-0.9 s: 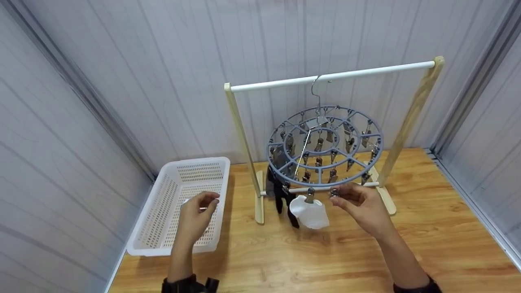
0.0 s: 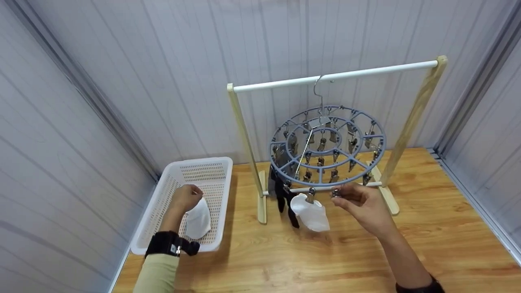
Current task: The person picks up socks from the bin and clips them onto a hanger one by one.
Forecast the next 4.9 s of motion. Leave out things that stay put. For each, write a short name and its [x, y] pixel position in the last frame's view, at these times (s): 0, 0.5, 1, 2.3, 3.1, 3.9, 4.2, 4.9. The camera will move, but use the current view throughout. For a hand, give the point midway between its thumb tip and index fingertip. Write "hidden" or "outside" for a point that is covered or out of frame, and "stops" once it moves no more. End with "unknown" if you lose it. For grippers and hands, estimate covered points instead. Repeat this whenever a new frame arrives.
white sock: [199, 218] [199, 218] [199, 216] [201, 217] [201, 213] [212, 197] [222, 193] [261, 208]
left hand: [198, 194] [195, 194] [191, 199] [189, 197] [191, 190] [202, 185] [212, 185] [249, 192]

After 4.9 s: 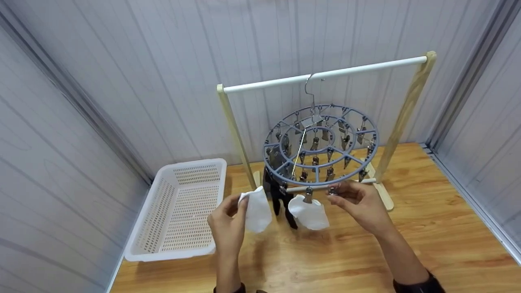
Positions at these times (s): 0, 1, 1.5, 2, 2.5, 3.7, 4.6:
white sock: [256, 210] [295, 224] [302, 227] [306, 226] [310, 227] [315, 228] [319, 228]
left hand: [244, 195] [287, 204] [295, 206] [300, 208] [305, 209] stops
right hand: [327, 193] [325, 193] [321, 195] [319, 198] [323, 196] [321, 202] [317, 197]

